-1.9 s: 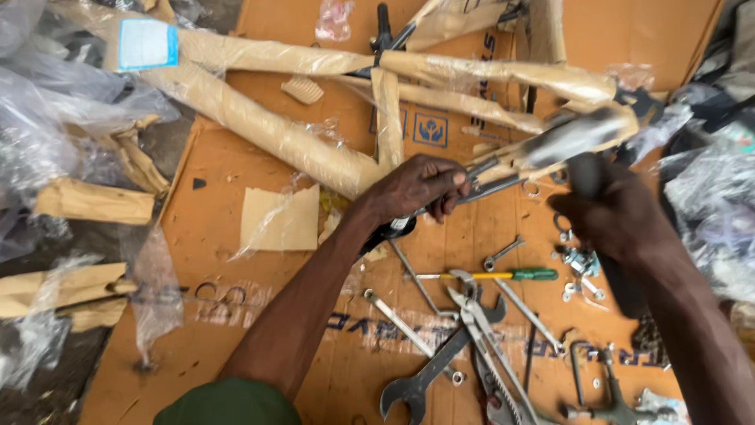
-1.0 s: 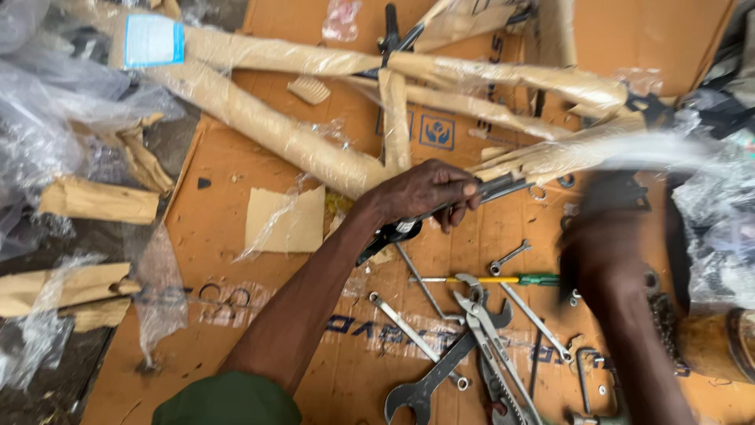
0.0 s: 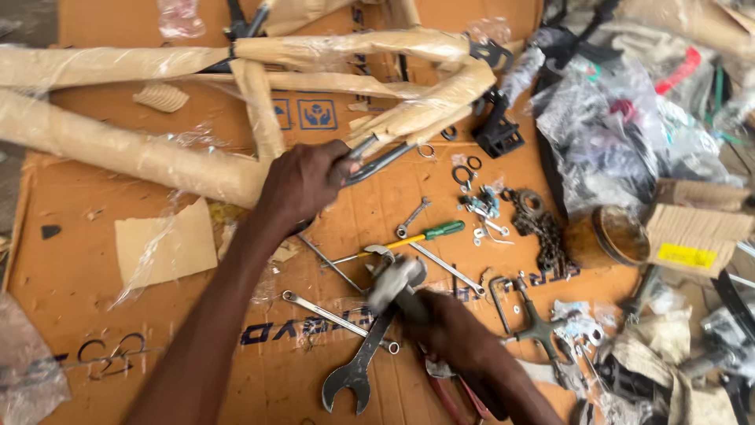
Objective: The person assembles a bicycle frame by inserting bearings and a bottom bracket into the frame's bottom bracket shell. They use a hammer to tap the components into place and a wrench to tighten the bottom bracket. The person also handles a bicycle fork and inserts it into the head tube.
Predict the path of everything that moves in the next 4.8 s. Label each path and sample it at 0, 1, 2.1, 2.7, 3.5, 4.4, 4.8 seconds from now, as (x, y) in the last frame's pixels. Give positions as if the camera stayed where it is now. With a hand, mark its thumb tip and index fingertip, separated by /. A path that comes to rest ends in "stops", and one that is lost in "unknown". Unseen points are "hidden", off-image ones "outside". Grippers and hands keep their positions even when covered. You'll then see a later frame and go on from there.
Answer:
hammer with black handle: (419, 312) (407, 335) stops
steel chisel: (344, 159) (361, 303) stops
black lock ring: (461, 175) (468, 165) (291, 191) (290, 194) (291, 190) (299, 189) (300, 187)
left hand: (358, 168)/(350, 170) (271, 254)/(262, 253) (276, 246)/(274, 257) stops
right hand: (404, 331)/(409, 317) (462, 175)/(463, 176) (296, 210)/(309, 165) (294, 210)/(309, 170) (293, 215)/(298, 158) (300, 213)/(294, 175) (294, 215)/(304, 177)

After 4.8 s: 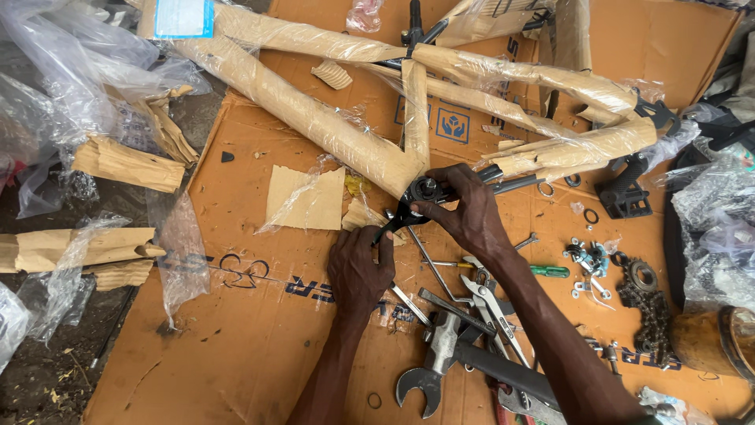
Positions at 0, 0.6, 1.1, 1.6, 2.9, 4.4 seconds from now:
right hand: (414, 210)/(431, 179) (411, 215)/(440, 169) (448, 182)/(455, 195) (485, 157)/(476, 182) (412, 211)/(428, 177) (424, 207)/(420, 183)

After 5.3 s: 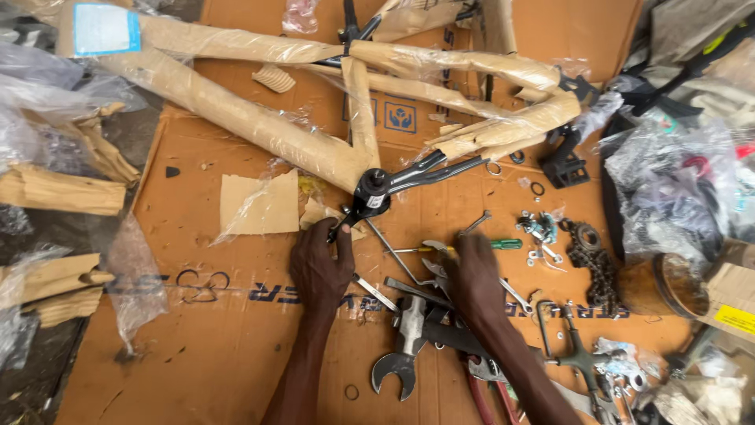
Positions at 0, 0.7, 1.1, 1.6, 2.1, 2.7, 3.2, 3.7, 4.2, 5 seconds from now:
silver slip-joint pliers: (446, 281) (496, 263) (461, 251) (422, 242) (414, 234) (404, 235) (391, 235) (380, 233) (360, 222) (439, 274)
left hand: (345, 227)/(336, 225) (461, 262)/(455, 263) (434, 246)/(444, 243) (410, 226)/(419, 234) (401, 210)/(412, 216) (326, 198)/(320, 136) (323, 184)/(323, 135) (328, 190)/(322, 142) (323, 193)/(320, 148) (319, 185)/(319, 129)
right hand: (442, 257)/(451, 243) (492, 285)/(486, 286) (464, 274)/(460, 261) (420, 278)/(409, 267) (442, 248)/(409, 242) (420, 245)/(392, 269) (412, 250)/(373, 268) (399, 258)/(372, 280) (380, 258)/(345, 276) (438, 299)/(430, 290)

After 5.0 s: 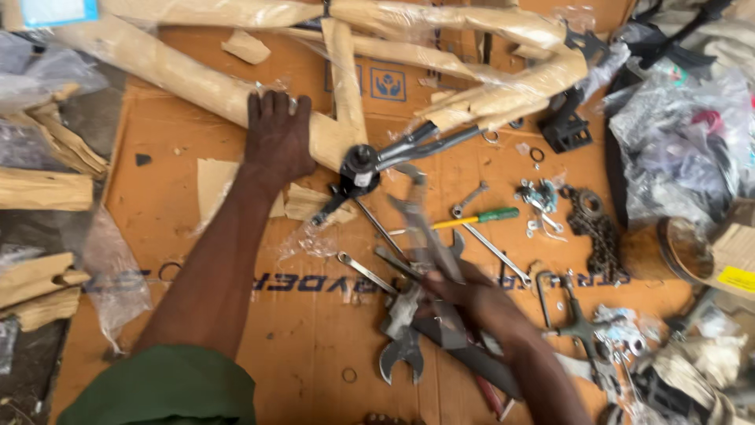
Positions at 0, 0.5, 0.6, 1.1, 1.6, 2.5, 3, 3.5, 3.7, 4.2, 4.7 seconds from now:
hammer with black handle: (442, 336) (442, 336) (442, 336) (442, 336) (433, 330) (432, 329) (481, 318) (473, 288) (566, 328) (567, 325) (481, 291)
steel chisel: (407, 268) (407, 268) (408, 272) (446, 221) (387, 126) (384, 188) (406, 177) (396, 199) (397, 193) (386, 195) (387, 196)
silver slip-joint pliers: (434, 254) (524, 313) stops
left hand: (307, 160)/(302, 99) (293, 111)/(295, 80) (313, 104)/(309, 72) (444, 228)/(455, 214) (399, 130)/(399, 122) (421, 198)/(426, 194) (426, 186)/(430, 177) (416, 206)/(416, 201) (413, 202)/(416, 197) (403, 203)/(404, 203) (407, 212)/(405, 207)
right hand: (436, 275)/(428, 265) (480, 319)/(483, 293) (446, 306)/(447, 281) (491, 221)/(474, 221) (414, 334)/(424, 303) (412, 332)/(422, 304) (478, 306)/(468, 311) (468, 265)/(464, 270) (572, 303)/(541, 295) (548, 300)/(525, 293) (466, 281)/(474, 264)

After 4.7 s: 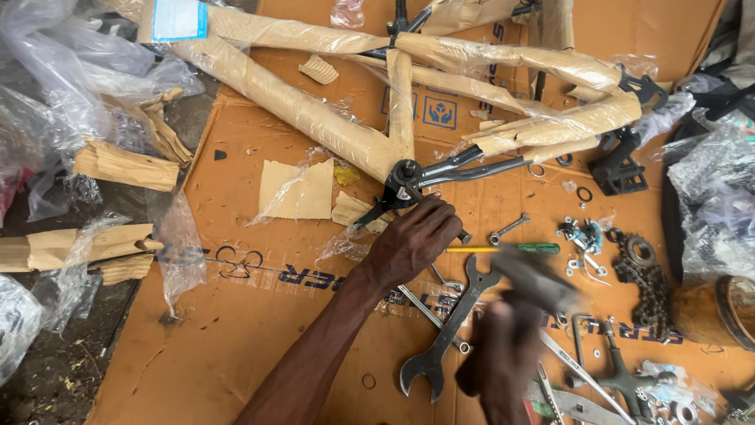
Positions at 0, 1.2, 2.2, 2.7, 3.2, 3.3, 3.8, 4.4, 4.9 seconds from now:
hammer with black handle: (519, 319) (509, 319) (512, 347) stops
steel chisel: (436, 213) (448, 239) (409, 318) stops
paper-wrapped bicycle frame: (401, 100) (401, 100) (400, 104) (369, 105) (365, 106) (365, 106) (371, 106) stops
piece of brown wrapping paper: (603, 116) (603, 116) (602, 119) (570, 138) (555, 158) (534, 168) (583, 143) (526, 212) (473, 276)
left hand: (450, 234)/(450, 229) (457, 235)/(445, 233) (470, 168)/(490, 131) (428, 185)/(444, 138) (439, 153)/(459, 107) (435, 153)/(459, 105) (477, 177)/(461, 137) (459, 177)/(450, 135) (444, 288)/(450, 259)
right hand: (503, 310)/(513, 296) (488, 331)/(503, 309) (601, 117)/(593, 119) (583, 128)/(564, 150) (544, 174)/(539, 199) (505, 224)/(505, 223) (573, 146)/(579, 160) (455, 291)/(458, 275) (466, 294)/(471, 267)

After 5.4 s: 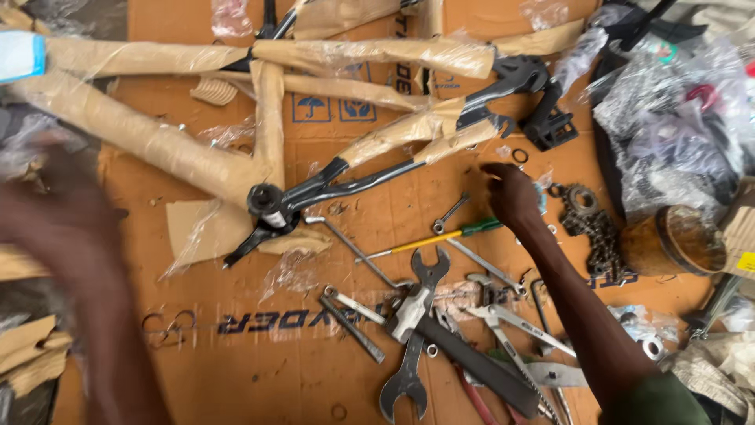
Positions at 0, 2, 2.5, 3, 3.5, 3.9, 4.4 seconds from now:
black kickstand: hidden hidden (421, 215) (372, 214) (348, 260) (351, 268) (347, 269)
small cardboard box with yellow label: (743, 230) outside outside stops
left hand: (110, 153)/(66, 106) (398, 137)/(392, 109) (379, 159)/(419, 145) (368, 160)/(395, 177) (416, 210)/(405, 224) (411, 213)/(405, 230) (417, 219)/(404, 237)
right hand: (490, 183)/(482, 165) outside (472, 310)/(455, 312) (400, 312)/(396, 292) (435, 201)/(427, 211) (433, 224)/(416, 206) (434, 220)/(416, 210)

